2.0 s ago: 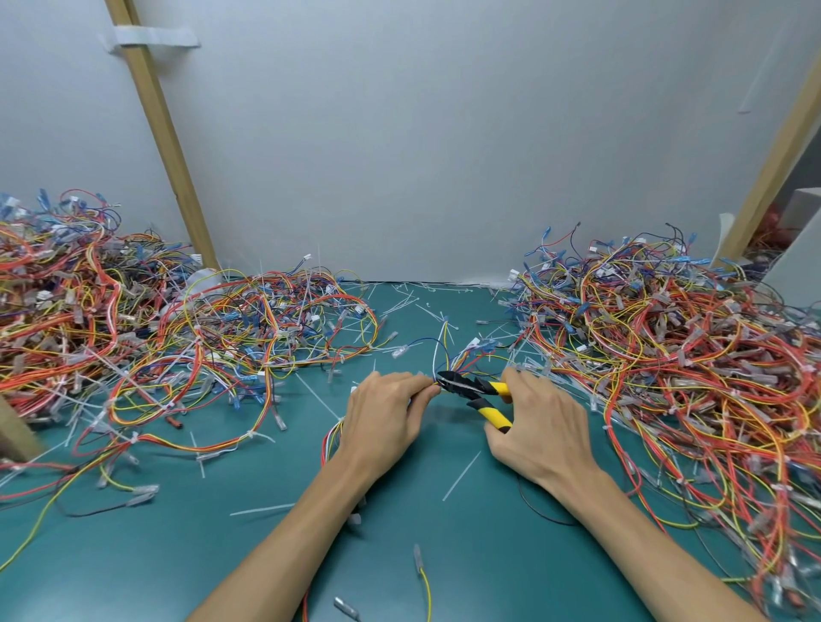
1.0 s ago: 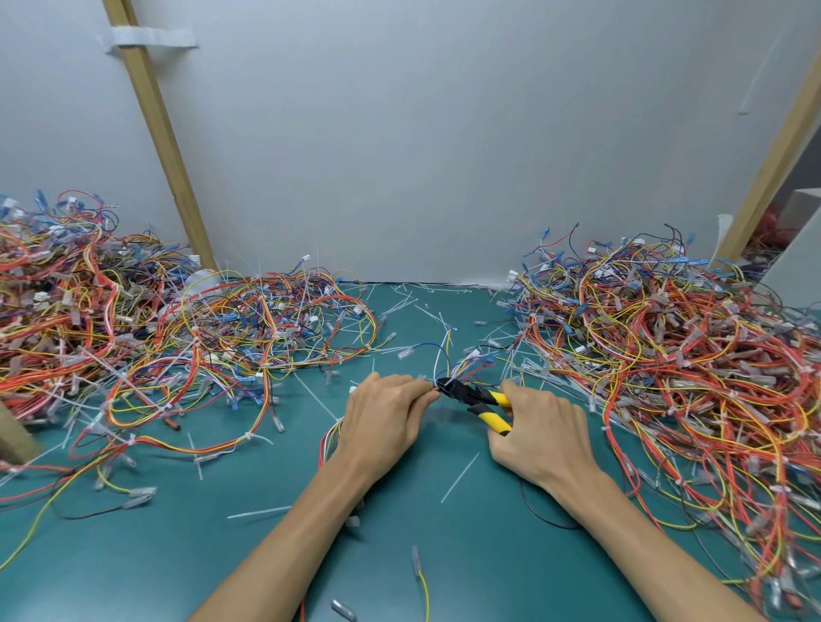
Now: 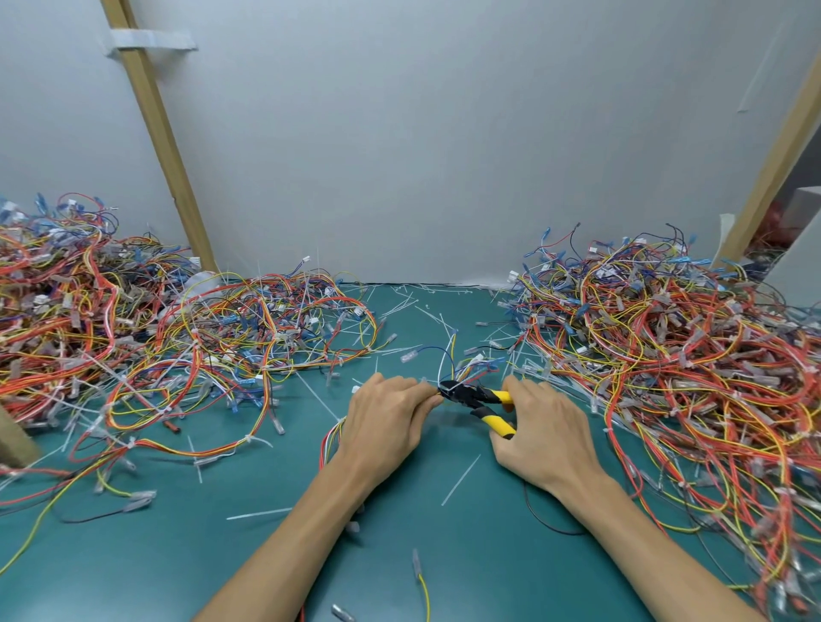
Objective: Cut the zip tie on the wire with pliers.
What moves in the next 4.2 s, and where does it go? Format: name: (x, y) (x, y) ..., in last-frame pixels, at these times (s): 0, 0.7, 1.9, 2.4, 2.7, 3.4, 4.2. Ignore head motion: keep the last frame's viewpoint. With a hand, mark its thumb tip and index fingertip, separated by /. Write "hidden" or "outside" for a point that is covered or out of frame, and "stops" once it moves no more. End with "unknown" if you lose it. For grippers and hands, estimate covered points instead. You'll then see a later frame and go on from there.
yellow and black cutting pliers: (485, 404) (485, 405) (486, 404) (486, 401) (488, 403) (486, 405) (511, 380)
multicolored wire harness with zip ties: (331, 444) (331, 443) (330, 444) (331, 444) (331, 445) (330, 445) (430, 385)
left hand: (437, 392)/(426, 409) (438, 392)/(433, 405) (436, 390)/(431, 401) (437, 390)/(434, 403) (438, 389)/(437, 400) (437, 390)/(436, 401) (431, 384)/(423, 363)
right hand: (489, 425)/(511, 411) (490, 422)/(512, 421) (497, 425)/(516, 419) (494, 430)/(508, 405) (497, 424)/(518, 415) (504, 433)/(517, 423) (507, 408)/(528, 399)

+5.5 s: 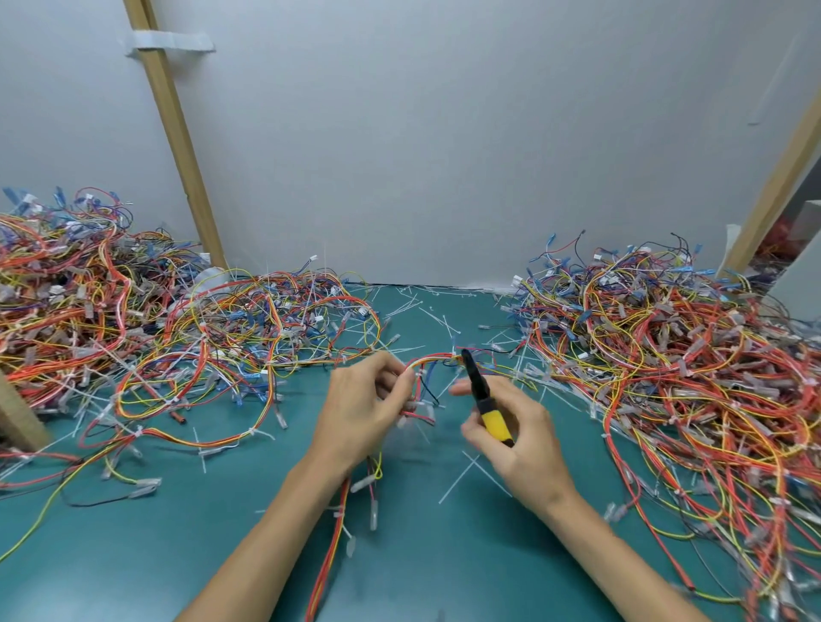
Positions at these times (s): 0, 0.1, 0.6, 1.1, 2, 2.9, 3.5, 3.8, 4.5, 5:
yellow and black cutting pliers: (486, 404) (482, 402) (512, 393) (511, 396) (528, 392) (560, 372) (507, 380) (488, 403) (487, 399) (478, 403)
multicolored wire harness with zip ties: (372, 462) (387, 462) (418, 372) (448, 404) (435, 379) (446, 399) (429, 453) (430, 453) (432, 453) (429, 460)
left hand: (412, 371)/(409, 385) (423, 377)/(419, 388) (414, 369)/(403, 350) (438, 407)/(445, 397) (426, 375)/(413, 383) (423, 255)/(433, 269) (419, 386)/(424, 402) (411, 386)/(418, 399) (412, 380)/(418, 391) (416, 391)/(418, 401)
right hand: (464, 426)/(451, 398) (455, 431)/(436, 401) (484, 413)/(471, 393) (482, 425)/(474, 402) (498, 401)/(493, 396) (529, 385)/(544, 362) (488, 399)/(499, 384) (486, 430)/(501, 400) (483, 423)/(497, 393) (474, 425)/(489, 395)

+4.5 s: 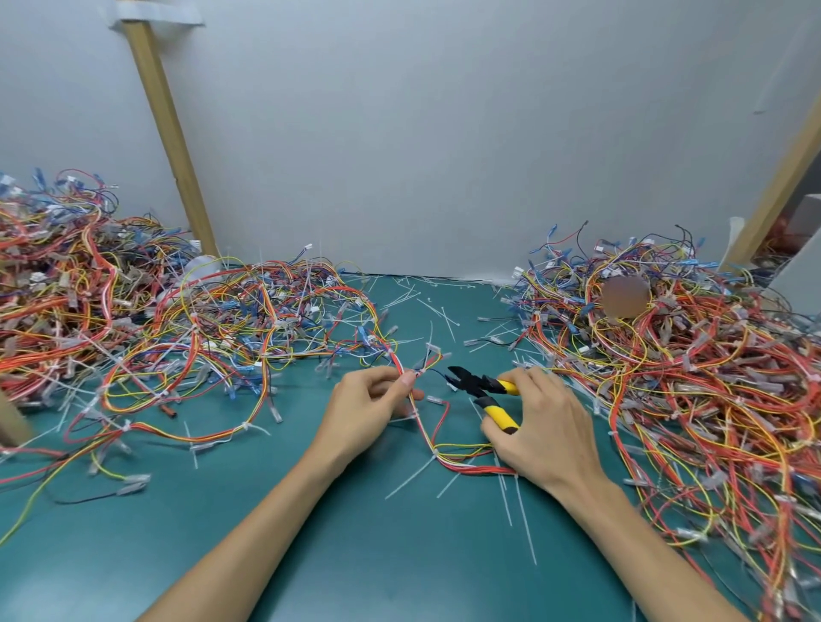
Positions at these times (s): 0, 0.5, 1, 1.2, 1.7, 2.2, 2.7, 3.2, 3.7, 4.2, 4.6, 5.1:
yellow and black cutting pliers: (488, 394) (478, 398) (471, 401) (473, 402) (473, 397) (483, 400) (478, 398) (473, 407) stops
multicolored wire harness with zip ties: (431, 449) (428, 456) (426, 463) (427, 463) (428, 449) (425, 452) (422, 457) (412, 468) (418, 473) stops
left hand: (411, 374)/(417, 385) (415, 385)/(417, 395) (419, 389)/(422, 397) (419, 387)/(421, 397) (411, 365)/(424, 390) (419, 375)/(430, 393) (418, 381)/(428, 401) (416, 374)/(429, 406) (420, 387)/(423, 417) stops
right hand: (484, 418)/(498, 388) (474, 420)/(490, 389) (461, 418)/(481, 400) (463, 415)/(484, 405) (461, 399)/(485, 421) (470, 392)/(497, 433) (463, 409)/(484, 395) (455, 413)/(483, 415) (457, 413)/(480, 407) (458, 421)/(476, 396) (458, 421)/(479, 412) (459, 419)/(492, 421)

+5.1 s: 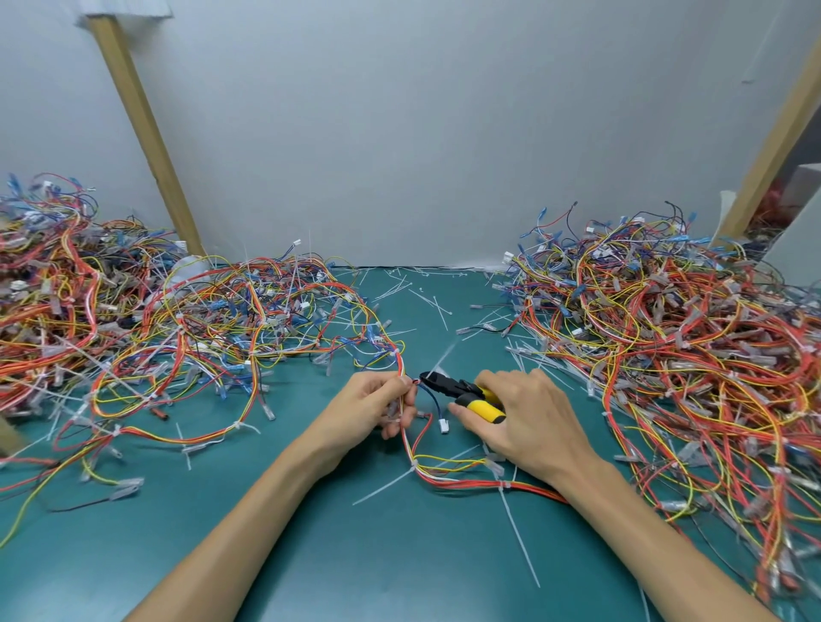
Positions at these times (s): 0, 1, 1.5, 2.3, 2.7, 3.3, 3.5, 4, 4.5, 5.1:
multicolored wire harness with zip ties: (413, 462) (413, 443) (418, 461) (433, 449) (422, 461) (440, 448) stops
left hand: (409, 379)/(411, 406) (416, 365)/(441, 354) (413, 377)/(424, 399) (417, 369)/(421, 394) (417, 373)/(413, 403) (420, 377)/(429, 405) stops
right hand: (451, 407)/(485, 407) (461, 408)/(490, 400) (455, 413)/(485, 404) (459, 393)/(506, 410) (467, 395)/(522, 417) (469, 395)/(520, 420) (464, 401)/(502, 411) (463, 404)/(503, 404) (464, 399)/(513, 415) (462, 397)/(514, 417)

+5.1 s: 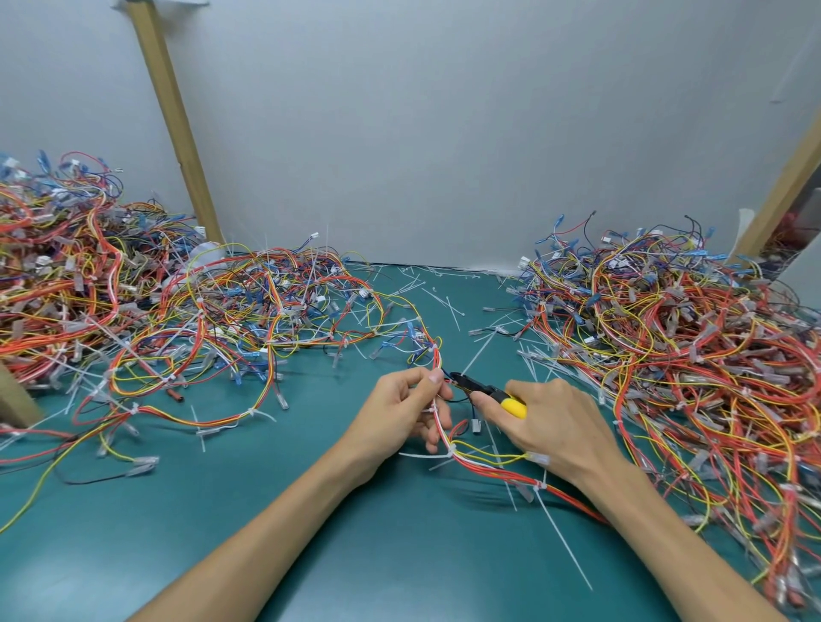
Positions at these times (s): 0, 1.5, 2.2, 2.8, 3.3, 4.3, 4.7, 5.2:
yellow and black cutting pliers: (498, 398) (541, 361) (534, 372) (531, 374) (527, 375) (549, 359) (533, 347) (474, 389)
multicolored wire harness with zip ties: (452, 451) (461, 419) (437, 473) (488, 416) (472, 390) (475, 383) (468, 382) (444, 382)
left hand: (441, 372)/(448, 400) (436, 375)/(451, 358) (421, 399)/(445, 363) (448, 393)/(449, 416) (427, 377)/(381, 401) (423, 382)/(391, 403) stops
right hand: (478, 397)/(526, 420) (525, 347)/(545, 397) (519, 366)/(549, 398) (514, 371)/(543, 388) (509, 374)/(540, 386) (522, 367)/(540, 375) (503, 363)/(527, 362) (462, 398)/(469, 379)

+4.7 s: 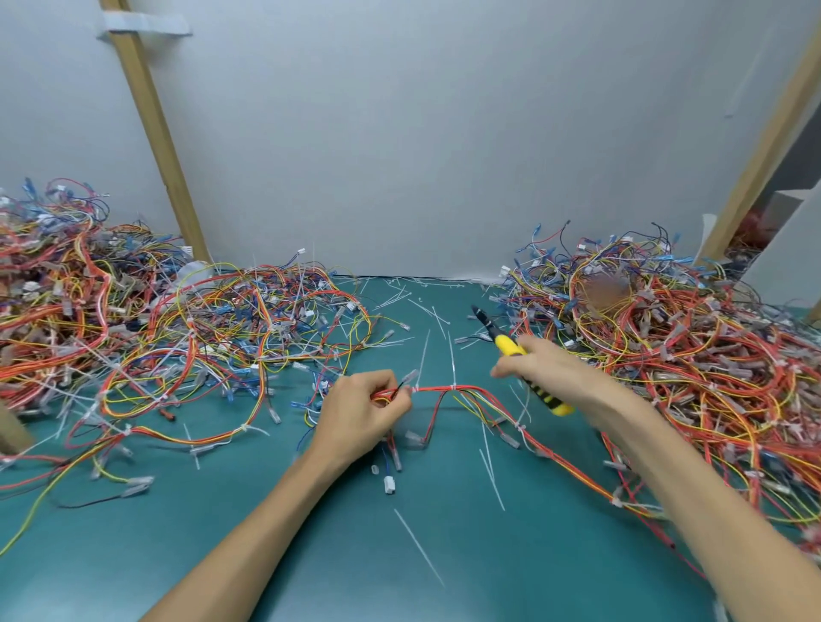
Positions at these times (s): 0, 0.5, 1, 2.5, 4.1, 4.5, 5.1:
yellow and black cutting pliers: (513, 353) (459, 395) (474, 400) (477, 409) stops
multicolored wire harness with zip ties: (454, 389) (431, 390) (423, 383) (433, 397) (425, 392) stops
left hand: (405, 390)/(376, 407) (408, 387)/(381, 408) (409, 381)/(390, 403) (433, 395)/(424, 403) unknown
right hand: (485, 369)/(508, 367) (448, 405)/(454, 386) (487, 423)/(483, 390) (484, 428)/(489, 417) stops

